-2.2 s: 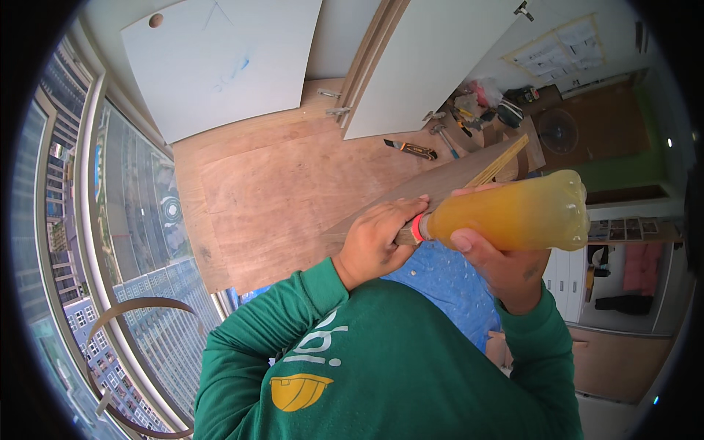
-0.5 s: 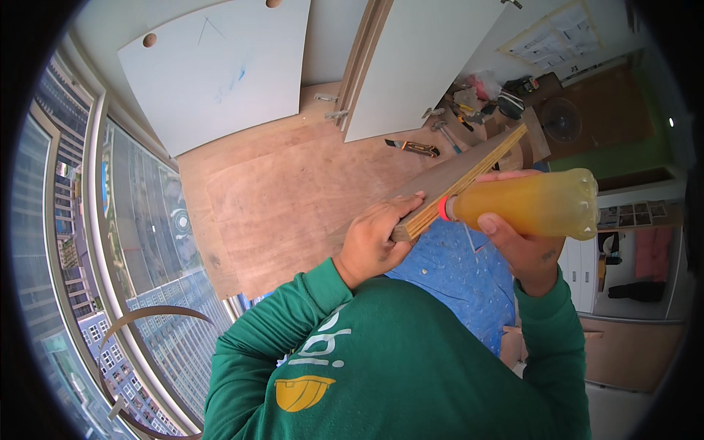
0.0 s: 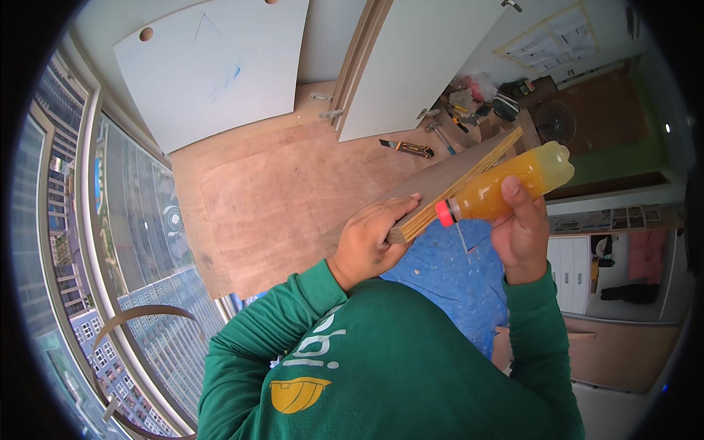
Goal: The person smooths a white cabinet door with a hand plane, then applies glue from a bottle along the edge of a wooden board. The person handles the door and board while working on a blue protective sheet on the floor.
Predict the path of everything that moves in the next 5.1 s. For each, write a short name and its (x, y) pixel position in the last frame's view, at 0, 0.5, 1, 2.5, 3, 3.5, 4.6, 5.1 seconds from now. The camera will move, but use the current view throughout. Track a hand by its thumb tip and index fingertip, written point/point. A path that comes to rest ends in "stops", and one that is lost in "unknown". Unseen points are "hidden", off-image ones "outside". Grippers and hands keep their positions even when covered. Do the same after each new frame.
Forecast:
plastic bottle of yellow glue with red cap: (508, 185) (508, 205) (514, 205) (496, 226) (491, 231) (488, 184) (494, 218) (487, 205)
right hand: (512, 180)/(503, 161) (467, 226)/(480, 188) (471, 218)/(483, 188) (444, 247)/(456, 201) (435, 251)/(449, 204) (500, 183)/(481, 163) (438, 242)/(449, 204) (439, 235)/(447, 193)

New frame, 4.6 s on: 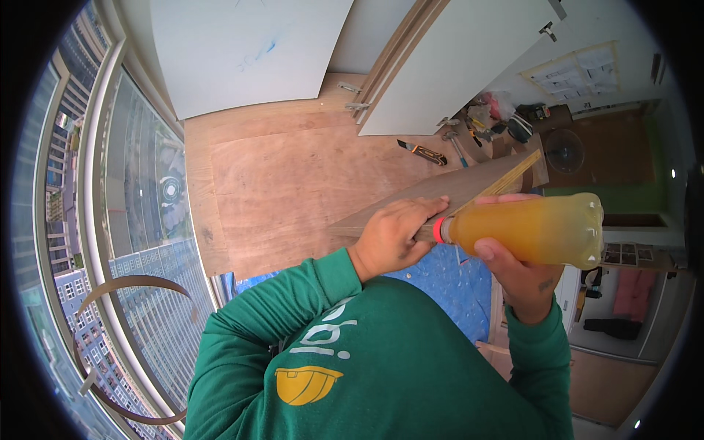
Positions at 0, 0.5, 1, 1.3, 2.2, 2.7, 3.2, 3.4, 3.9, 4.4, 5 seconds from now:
plastic bottle of yellow glue with red cap: (524, 230) (520, 217) (526, 210) (520, 227) (529, 234) (524, 225) (516, 213) (525, 212) (541, 190) (531, 191) (542, 177)
white laminated plywood board: (460, 189) (459, 183) (455, 184) (458, 188) (465, 188) (463, 184) (477, 175) (468, 181) (459, 188) (433, 215) (445, 205)
left hand: (429, 237)/(443, 202) (426, 237)/(440, 201) (429, 241)/(439, 209) (428, 241)/(443, 209) (422, 235)/(438, 198) (423, 232)/(436, 196) (420, 236)/(434, 200) stops
right hand: (470, 246)/(485, 211) (473, 239)/(487, 201) (475, 232)/(497, 176) (470, 253)/(490, 197) (477, 254)/(492, 215) (480, 244)/(494, 203) (469, 240)/(484, 194) (471, 239)/(487, 195) (497, 207)/(509, 179) (479, 204)/(498, 186) (502, 184)/(510, 179)

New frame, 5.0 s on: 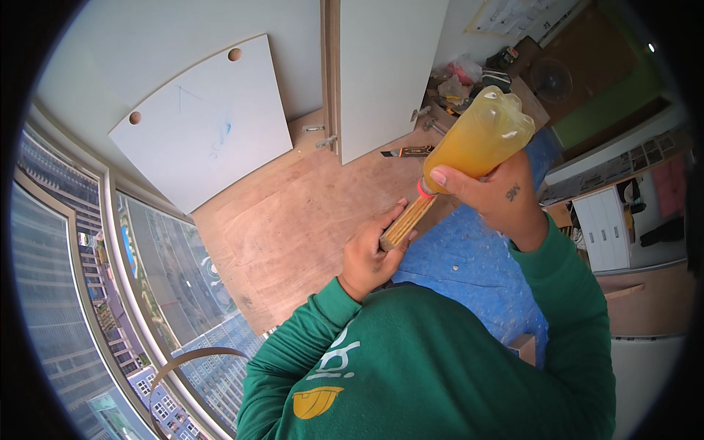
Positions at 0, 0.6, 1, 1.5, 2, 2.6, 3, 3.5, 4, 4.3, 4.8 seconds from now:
plastic bottle of yellow glue with red cap: (477, 141) (490, 170) (491, 186) (525, 139) (553, 177) (522, 202) (498, 213) (500, 163) (490, 159) stops
white laminated plywood board: (418, 205) (434, 173) (436, 179) (442, 189) (447, 178) (442, 174) (429, 168) (385, 184) (358, 194) (354, 200) (356, 202)
left hand: (409, 232)/(399, 207) (409, 234)/(400, 207) (409, 235)/(399, 209) (413, 237)/(402, 212) (409, 240)/(400, 211) (397, 241)/(385, 214) (372, 239)/(357, 224) (322, 263)/(298, 260) (290, 273)/(261, 258) (287, 277)/(262, 257) (298, 284)/(262, 274)
right hand: (436, 171)/(445, 160) (444, 196)/(450, 183) (442, 211)/(449, 192) (478, 151)/(482, 144) (509, 189)/(503, 169) (498, 200)/(474, 192) (490, 202)/(476, 203) (489, 159)/(484, 169) (480, 158)/(477, 165) (480, 161)/(475, 167) (488, 176)/(485, 188)

